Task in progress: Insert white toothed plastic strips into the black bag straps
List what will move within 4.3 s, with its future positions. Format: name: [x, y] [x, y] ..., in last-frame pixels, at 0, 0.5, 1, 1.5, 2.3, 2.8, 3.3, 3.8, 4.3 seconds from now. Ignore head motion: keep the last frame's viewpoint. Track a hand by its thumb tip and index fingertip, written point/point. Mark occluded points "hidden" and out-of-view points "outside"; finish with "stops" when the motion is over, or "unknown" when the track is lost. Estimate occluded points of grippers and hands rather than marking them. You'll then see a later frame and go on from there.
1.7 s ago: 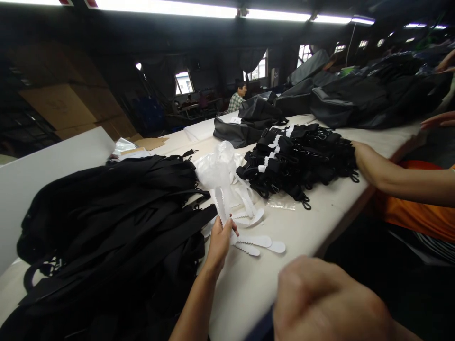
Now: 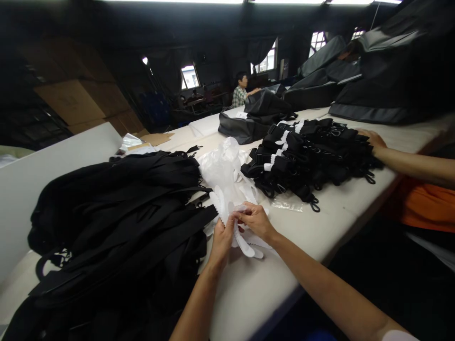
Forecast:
bunch of white toothed strips: [225, 208] [210, 209] [222, 207] [207, 208] [198, 208] [193, 208] [223, 216] [222, 207] [210, 208]
left hand: [234, 214]/[235, 216] [226, 214]/[221, 214] [231, 216]/[227, 216] [225, 214]/[221, 219] unknown
right hand: [231, 214]/[236, 216] [244, 200]/[245, 208] [238, 208]/[240, 215] [267, 186]/[263, 183] unknown

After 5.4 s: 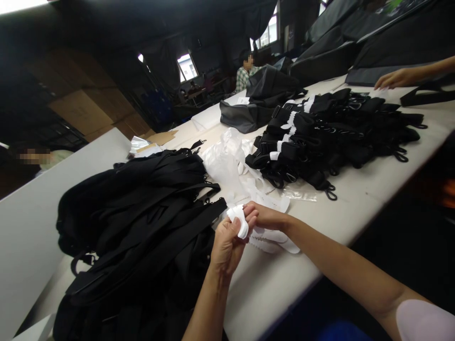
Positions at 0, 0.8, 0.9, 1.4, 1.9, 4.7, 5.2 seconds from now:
bunch of white toothed strips: [239, 218] [243, 214] [245, 213] [224, 207] [225, 208] [229, 214] [241, 246]
black bag strap with hooks: hidden hidden hidden hidden hidden [170, 245] [158, 248]
left hand: [242, 216]/[244, 207] [250, 218]/[249, 215] [253, 220]/[252, 217] [218, 205]/[223, 219] [230, 209]/[231, 211] [242, 214]/[236, 210] [123, 292]/[117, 265]
right hand: [244, 223]/[245, 225] [242, 208]/[237, 207] [246, 206]/[238, 201] [249, 194]/[245, 190] [244, 196]/[246, 200] [247, 186]/[253, 176] [236, 217]/[233, 216]

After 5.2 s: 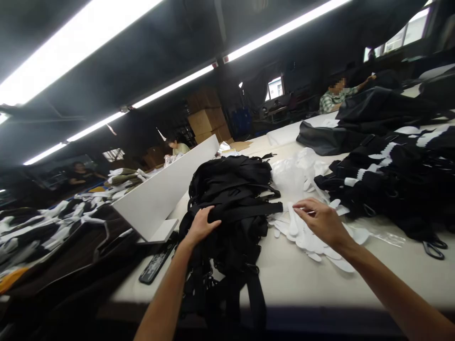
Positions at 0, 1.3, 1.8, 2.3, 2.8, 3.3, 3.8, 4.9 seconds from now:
black bag strap with hooks: [231, 212] [199, 49] [232, 111] [280, 161] [297, 206] [304, 193] [287, 193] [345, 268]
left hand: [216, 220]/[217, 206] [168, 123]/[173, 118] [181, 92]/[183, 93] [315, 120]/[310, 106] [313, 191]/[331, 183] [328, 172]/[342, 157] [310, 163]/[309, 148] unknown
right hand: [295, 208]/[293, 208] [225, 30]/[207, 4] [281, 147]/[277, 141] [264, 283]/[263, 217] [322, 252]/[287, 240] [322, 224]/[282, 211] [289, 255]/[284, 227] [422, 302]/[366, 271]

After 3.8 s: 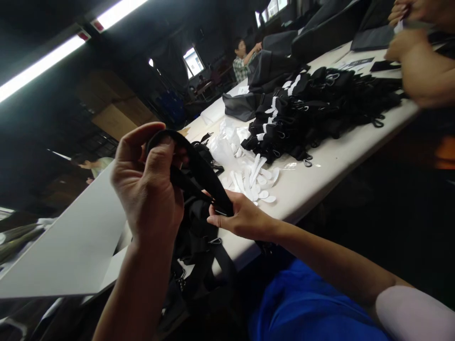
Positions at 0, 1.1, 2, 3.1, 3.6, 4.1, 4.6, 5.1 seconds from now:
black bag strap with hooks: [199, 170] [249, 209] [277, 203] [217, 178] [215, 177] [223, 179] [220, 180] [224, 180]
white toothed plastic strip: hidden hidden hidden [253, 169] [251, 175] [235, 165] [223, 178] [222, 184]
right hand: [210, 222]/[203, 202] [254, 212]/[239, 207] [272, 190]/[274, 200] [248, 180]/[250, 181] [246, 187]/[246, 182] [222, 164]/[228, 167] [222, 177]/[226, 174] [224, 184]/[224, 184]

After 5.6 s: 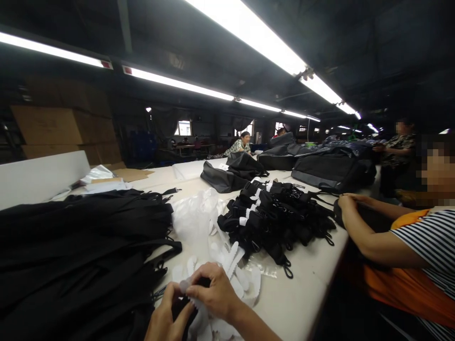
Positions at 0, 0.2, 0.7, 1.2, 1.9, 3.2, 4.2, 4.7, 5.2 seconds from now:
black bag strap with hooks: [183, 305] [189, 317] [184, 327] [187, 325] [189, 323] [170, 305] [271, 192] hidden hidden
white toothed plastic strip: [185, 286] [193, 288] [189, 294] [187, 297] [191, 306] [170, 298] [267, 178] hidden hidden
left hand: [192, 299]/[186, 291] [189, 291]/[190, 290] [186, 286]/[185, 293] [182, 291]/[185, 296] [185, 298]/[190, 294] [158, 288]/[159, 299] [172, 287]/[171, 288] unknown
right hand: [184, 292]/[187, 289] [189, 287]/[192, 287] [186, 289]/[191, 289] [182, 293]/[190, 294] [188, 294]/[186, 295] [178, 290]/[187, 310] [272, 174]/[272, 176] outside [7, 316]/outside

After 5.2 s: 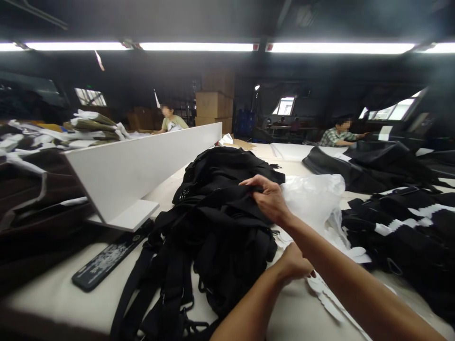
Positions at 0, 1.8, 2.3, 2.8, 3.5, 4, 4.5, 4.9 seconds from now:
black bag strap with hooks: [238, 192] outside hidden outside outside hidden outside outside

